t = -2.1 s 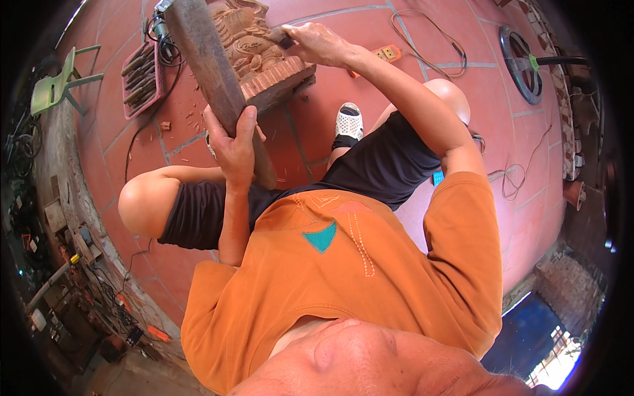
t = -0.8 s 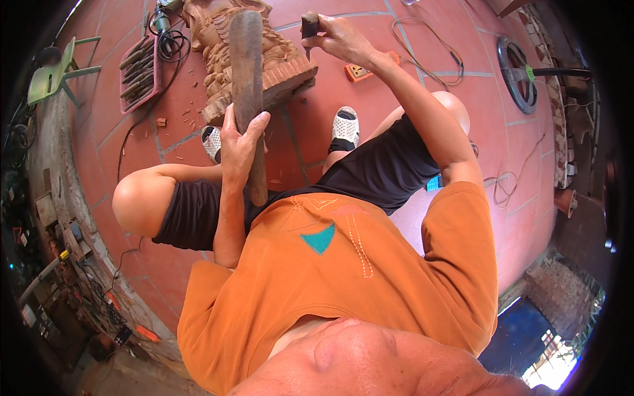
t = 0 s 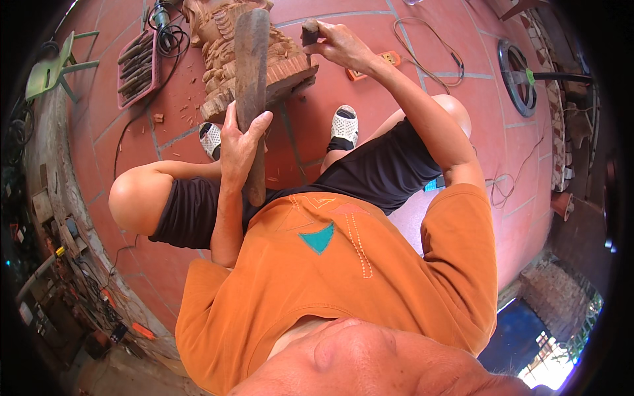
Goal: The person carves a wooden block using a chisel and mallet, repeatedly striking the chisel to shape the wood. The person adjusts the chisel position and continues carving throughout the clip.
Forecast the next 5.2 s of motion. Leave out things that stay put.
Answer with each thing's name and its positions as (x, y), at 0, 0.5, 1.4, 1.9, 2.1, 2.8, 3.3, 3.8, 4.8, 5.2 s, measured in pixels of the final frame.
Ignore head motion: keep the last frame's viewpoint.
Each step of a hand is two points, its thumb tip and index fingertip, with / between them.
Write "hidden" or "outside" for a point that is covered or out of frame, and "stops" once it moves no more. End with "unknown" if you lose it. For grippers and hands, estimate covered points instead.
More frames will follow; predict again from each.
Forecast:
long wooden mallet: (251, 92) (252, 93) (221, 81) (216, 82) (262, 93) (246, 92) (255, 92) (257, 94) (260, 85) (266, 96)
dark-handled chisel: (309, 40) (306, 45) (297, 45) (292, 49) (293, 51) (309, 39) (314, 41) (313, 44) (307, 48) (320, 40)
left hand: (268, 112)/(257, 104) (269, 113)/(257, 103) (262, 112)/(243, 100) (262, 113)/(246, 102) (276, 116)/(260, 101) (266, 112)/(254, 103) (273, 114)/(257, 104) stops
right hand: (305, 48)/(304, 36) (306, 53)/(304, 42) (301, 58)/(298, 41) (296, 63)/(290, 44) (295, 63)/(290, 45) (305, 49)/(307, 36) (311, 49)/(313, 41) (313, 52)/(314, 45) (308, 57)/(303, 43) (314, 50)/(312, 38)

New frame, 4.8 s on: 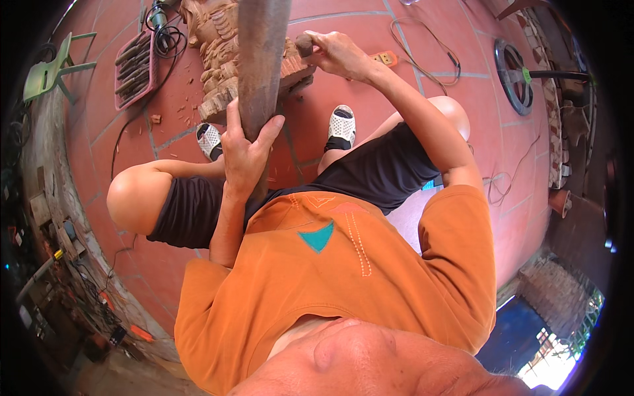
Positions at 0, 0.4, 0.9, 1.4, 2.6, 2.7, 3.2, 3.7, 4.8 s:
long wooden mallet: (259, 84) (265, 95) (148, 102) (278, 13) (300, 23) (304, 7) (300, 14) (303, 11) (314, 5)
dark-handled chisel: (305, 48) (318, 40) (320, 35) (340, 44) (335, 48) (333, 45) (334, 45) (334, 42) (331, 41)
left hand: (279, 116)/(256, 101) (277, 118)/(259, 100) (188, 100)/(184, 67) (278, 41)/outside (292, 41)/(315, 1) (301, 25)/outside (304, 37)/outside (301, 32)/outside (327, 19)/outside
right hand: (306, 56)/(301, 43) (312, 50)/(310, 37) (308, 39)/(313, 33) (332, 39)/(337, 35) (327, 45)/(331, 42) (324, 44)/(328, 42) (328, 41)/(330, 39) (326, 40)/(329, 40) (321, 41)/(326, 40)

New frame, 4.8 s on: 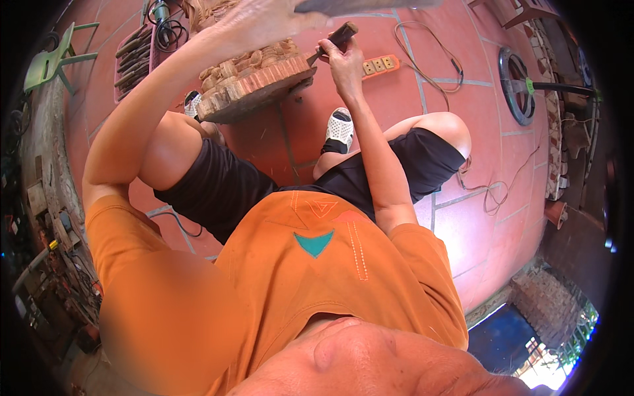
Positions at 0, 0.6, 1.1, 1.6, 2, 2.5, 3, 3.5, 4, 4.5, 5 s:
long wooden mallet: (317, 6) (316, 19) (298, 6) outside (299, 3) outside outside (299, 3) (286, 6) stops
left hand: (328, 21)/outside (317, 29)/outside (297, 25)/outside (299, 15)/outside (295, 23)/outside (316, 10)/outside (324, 11)/outside (296, 23)/outside (285, 26)/outside stops
right hand: (323, 41)/(328, 39) (321, 38)/(326, 37) (327, 36)/(330, 35) (327, 35)/(331, 36) (329, 33)/(330, 34) (321, 38)/(328, 37) (323, 34)/(327, 35) (338, 33)/(335, 37) (319, 36)/(327, 40) (343, 29)/(344, 30) (336, 31)/(337, 33)

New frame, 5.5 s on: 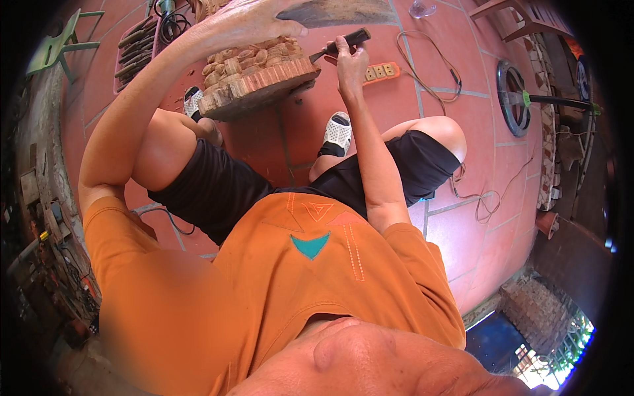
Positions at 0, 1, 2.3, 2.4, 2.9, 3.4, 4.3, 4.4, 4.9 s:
long wooden mallet: (297, 14) (330, 19) (361, 3) (337, 5) (306, 6) (308, 9) (320, 11) (337, 10) (330, 11)
left hand: (296, 33)/outside (320, 37)/(334, 2) (344, 11)/outside (341, 25)/outside (302, 23)/outside (308, 28)/outside (316, 26)/outside (327, 22)/outside (335, 29)/outside
right hand: (338, 37)/(340, 38) (326, 33)/(331, 35) (329, 35)/(332, 35) (328, 35)/(332, 36) (332, 37)/(336, 38) (339, 43)/(340, 43) (330, 45)/(335, 44) stops

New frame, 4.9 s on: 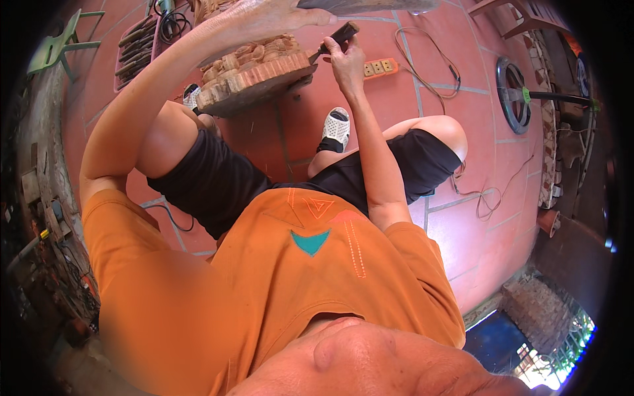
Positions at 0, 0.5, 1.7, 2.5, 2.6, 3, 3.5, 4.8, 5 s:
long wooden mallet: (324, 4) (303, 10) (346, 2) (341, 4) (332, 6) (337, 4) (312, 7) (230, 26) (204, 26)
left hand: (328, 20)/outside (299, 27)/outside (327, 15)/outside (340, 17)/outside (337, 22)/outside (340, 22)/outside (311, 25)/outside outside outside
right hand: (325, 38)/(332, 37) (339, 41)/(339, 42) (337, 44)/(341, 42) (330, 45)/(337, 44) (328, 43)/(335, 42) (333, 43)/(336, 41) (338, 43)/(338, 44) (339, 43)/(342, 44) (329, 36)/(333, 36)

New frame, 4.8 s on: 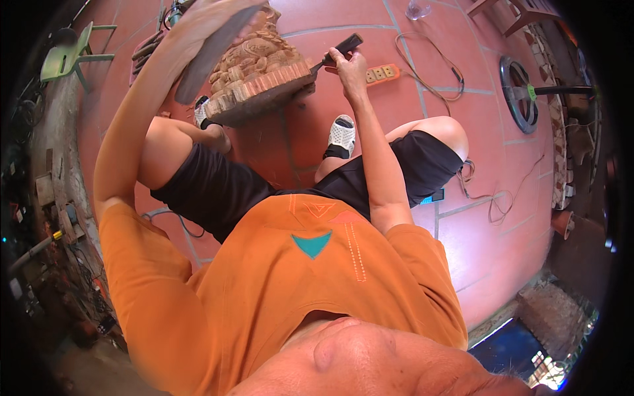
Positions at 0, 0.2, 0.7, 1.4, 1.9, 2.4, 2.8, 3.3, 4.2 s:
long wooden mallet: (220, 42) (194, 44) (220, 32) (232, 23) (287, 14) (286, 17) (274, 6) (273, 11) (274, 3)
dark-handled chisel: (337, 51) (326, 46) (328, 42) (322, 43) (322, 42) (327, 44) (329, 42) (326, 41) (323, 40)
left hand: outside (228, 10)/(228, 10) (240, 41)/(229, 40) (270, 1)/outside (296, 32)/(281, 7) (296, 36)/(278, 16) (288, 24)/(268, 13) (286, 27)/(263, 14) (305, 12)/outside
right hand: (331, 48)/(334, 48) (320, 42)/(325, 42) (319, 41)/(326, 41) (312, 44)/(324, 41) (312, 44)/(323, 42) (318, 43)/(326, 43) (321, 40)/(328, 39) (318, 39)/(322, 39) (311, 40)/(320, 37)

